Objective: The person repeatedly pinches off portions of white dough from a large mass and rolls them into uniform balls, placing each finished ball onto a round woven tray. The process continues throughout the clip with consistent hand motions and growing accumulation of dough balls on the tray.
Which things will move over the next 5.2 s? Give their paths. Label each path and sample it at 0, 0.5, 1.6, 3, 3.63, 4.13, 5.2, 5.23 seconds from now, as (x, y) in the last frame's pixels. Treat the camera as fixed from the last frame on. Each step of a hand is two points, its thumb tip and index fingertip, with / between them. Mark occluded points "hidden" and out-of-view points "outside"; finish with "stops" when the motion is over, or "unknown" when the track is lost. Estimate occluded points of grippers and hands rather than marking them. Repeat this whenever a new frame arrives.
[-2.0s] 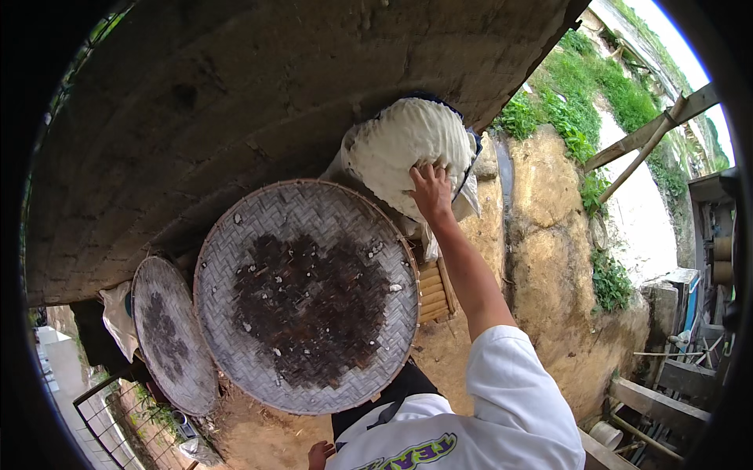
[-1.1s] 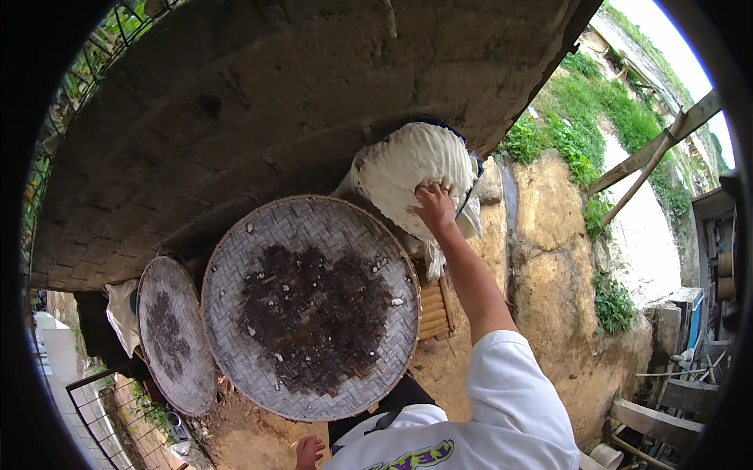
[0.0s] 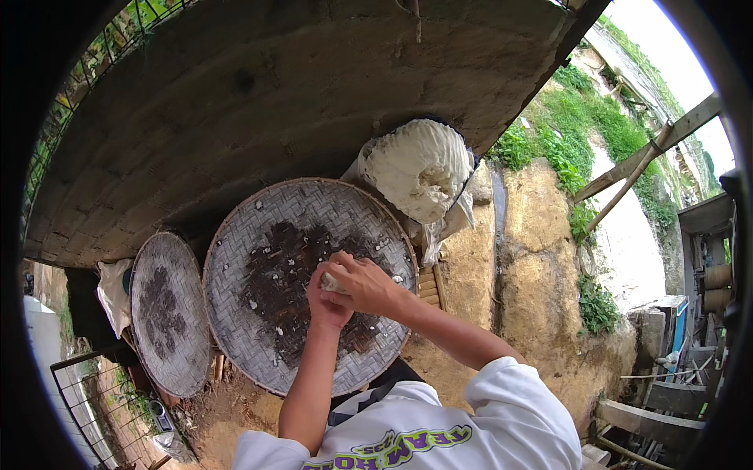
white dough ball: (333, 283) (346, 299) (320, 303) (258, 371) (272, 363) (273, 357) (272, 376) (270, 375)
left hand: (317, 265)/(339, 256) (330, 282)/(337, 285) (297, 280)/(321, 271) (234, 340)/(260, 332) (250, 325)/(284, 328) (235, 331)/(272, 328) (246, 342)/(275, 344) (245, 344)/(273, 345)
right hand: (328, 296)/(327, 273) (425, 205)/(424, 187) (309, 301)/(305, 272) (251, 369)/(251, 345) (257, 366)/(254, 353) (272, 352)/(263, 339) (260, 368)/(258, 360) (260, 369)/(259, 360)

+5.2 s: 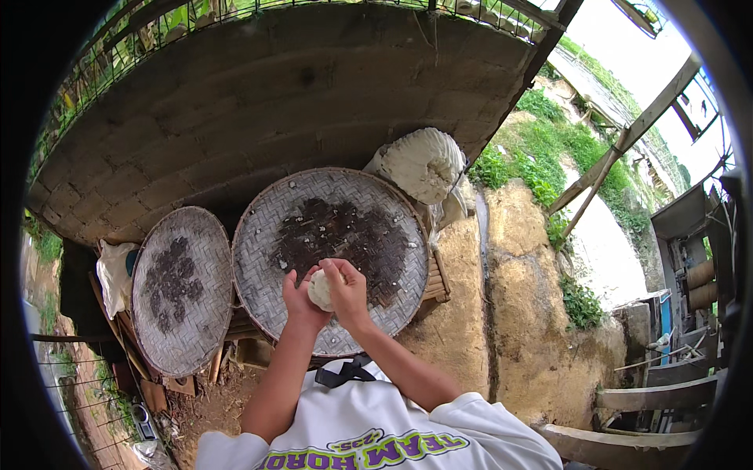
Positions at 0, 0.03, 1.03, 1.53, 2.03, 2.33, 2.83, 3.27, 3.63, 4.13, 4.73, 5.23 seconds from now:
white dough ball: (322, 290) (321, 290) (316, 291) (329, 287) (323, 293) (329, 286) (322, 291) (321, 296) (324, 293) (320, 290) (323, 300) (336, 344)
left hand: (297, 264)/(327, 263) (296, 265)/(325, 263) (303, 266)/(336, 265) (298, 269)/(332, 261) (304, 269)/(330, 263) (303, 271)/(327, 263) (304, 265)/(331, 261) (308, 267)/(331, 266) (310, 269)/(334, 264) (308, 259)/(344, 259) (310, 280)/(330, 283) (330, 332)/(333, 332)
right hand: (321, 267)/(316, 267) (321, 269)/(316, 268) (311, 294)/(313, 268) (327, 271)/(322, 265) (333, 271)/(326, 266) (338, 268)/(328, 268) (337, 272)/(333, 261) (333, 275)/(328, 268) (331, 275)/(329, 263) (309, 280)/(311, 259) (327, 286)/(330, 275) (338, 330)/(336, 330)

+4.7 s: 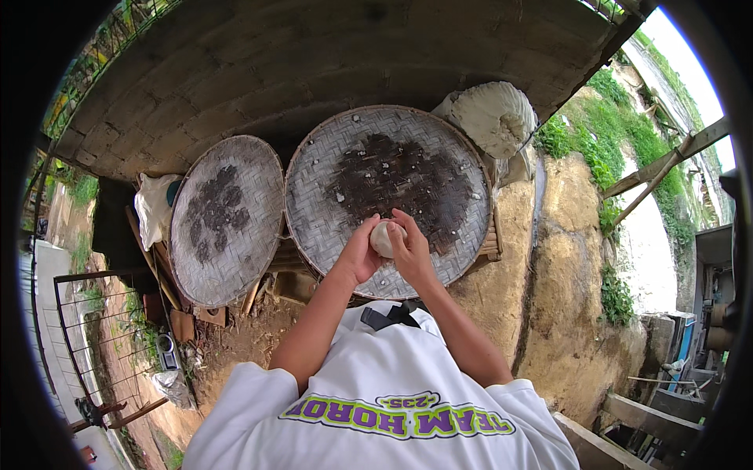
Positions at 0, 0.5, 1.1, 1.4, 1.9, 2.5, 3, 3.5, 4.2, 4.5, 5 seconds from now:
white dough ball: (385, 239) (385, 286) (383, 238) stops
white dough ball: hidden hidden hidden hidden hidden hidden (519, 131) (522, 123) (432, 176) (431, 177) (437, 183)
left hand: (371, 216)/(391, 222) (380, 274)/(382, 274) (389, 244)/(382, 224) (391, 263)/(386, 240) (336, 321)/(322, 314) (355, 311)/(344, 305) (352, 301)/(343, 300) (410, 199)/(410, 202) (413, 158)/(434, 156) (407, 152)/(435, 153) (388, 166)/(427, 170)
right hand: (390, 224)/(394, 213) (389, 272)/(386, 273) (410, 261)/(413, 261) (472, 233)/(472, 234) (512, 125)/(530, 113) (506, 130)/(523, 118) (516, 120)/(521, 118) (536, 114)/(521, 112) (446, 177)/(432, 154) (437, 162)/(431, 134) (457, 159)/(437, 154)

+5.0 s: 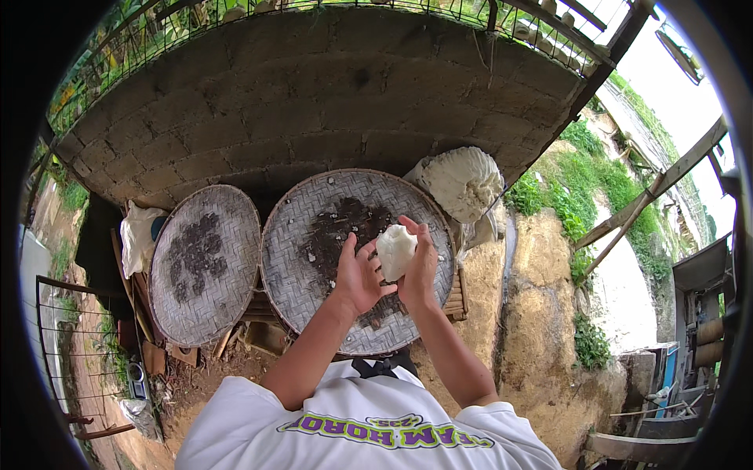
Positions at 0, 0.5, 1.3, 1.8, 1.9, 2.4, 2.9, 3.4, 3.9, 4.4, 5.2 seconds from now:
white dough ball: (395, 251) (370, 268) (363, 277) (371, 280) (376, 277) (372, 283) (370, 288) (366, 292) (375, 289) (380, 292) (371, 291)
left hand: (352, 235)/(388, 238) (345, 228)/(384, 235) (340, 248)/(372, 247) (349, 242)/(379, 246) (346, 248)/(380, 248) (346, 249)/(379, 248) (360, 252)/(385, 255) (356, 255)/(397, 258) (351, 247)/(386, 253) (354, 252)/(384, 259) (367, 256)/(398, 265)
right hand: (413, 230)/(396, 225) (363, 248)/(362, 243) (356, 261)/(359, 253) (372, 258)/(366, 255) (384, 253)/(374, 251) (384, 268)/(384, 253) (375, 272)/(374, 249) (374, 283)/(375, 259) (384, 272)/(375, 258) (394, 267)/(379, 263) (378, 277)/(369, 270)

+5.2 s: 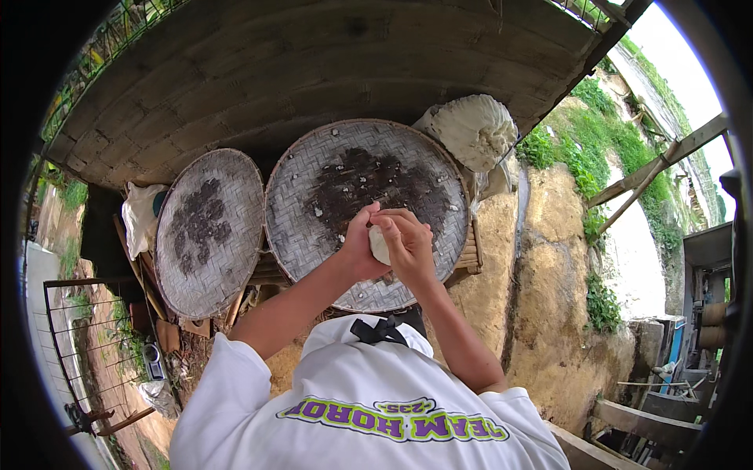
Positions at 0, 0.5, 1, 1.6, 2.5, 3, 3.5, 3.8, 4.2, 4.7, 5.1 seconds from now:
white dough ball: (382, 243) (386, 243) (385, 247) (395, 240) (392, 251) (402, 237) (400, 260) (394, 270) (382, 263) (384, 258) (387, 253)
left hand: (377, 205)/(410, 214) (360, 207)/(395, 209) (367, 204)/(400, 213) (364, 209)/(398, 209) (383, 208)/(425, 216) (385, 204)/(413, 212) (352, 237)/(355, 244) (297, 282)/(303, 284) (286, 306)/(293, 307) (302, 294)/(308, 296) (320, 291)/(324, 294)
right hand: (389, 226)/(379, 220) (414, 224)/(398, 216) (401, 228)/(391, 215) (411, 219)/(399, 215) (403, 225)/(398, 214) (416, 219)/(408, 212) (402, 249)/(404, 244) (386, 266)/(398, 256) (381, 275)/(378, 256) (375, 277)/(372, 250) (384, 257)/(382, 234)

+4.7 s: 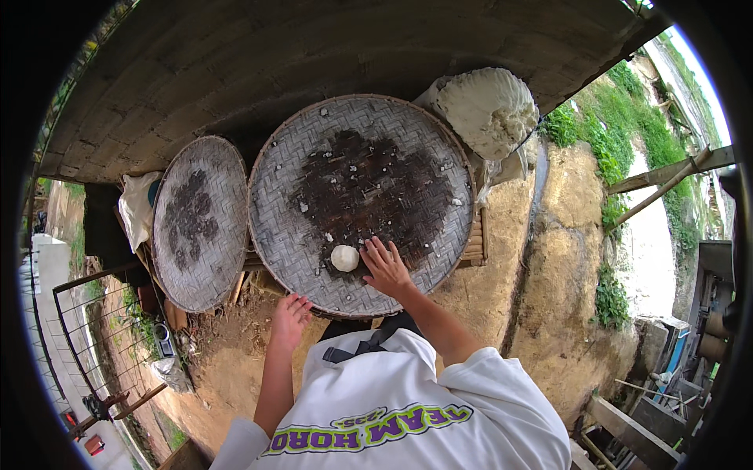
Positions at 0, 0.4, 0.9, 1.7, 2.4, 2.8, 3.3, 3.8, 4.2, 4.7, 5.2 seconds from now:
white dough ball: hidden hidden hidden hidden hidden hidden (518, 105) (502, 142) (420, 187) (407, 177) (400, 171)
left hand: (288, 296)/(296, 296) (305, 295)/(311, 295) (347, 274)/(353, 277) (347, 275)/(353, 278) (344, 273)/(351, 274) (350, 263)/(357, 265) (378, 225)/(384, 228) (405, 219)/(416, 222) (405, 173)/(426, 163) (387, 165)/(405, 158) (374, 154)/(397, 147)
right hand: (366, 275)/(363, 248) (373, 259)/(372, 233) (497, 117)/(516, 103) (483, 121)/(492, 101) (491, 127)/(492, 103) (493, 124)/(492, 106) (525, 89)/(521, 93) (516, 132)/(504, 132) (421, 186)/(418, 174) (408, 169)/(407, 146) (405, 165)/(395, 144)

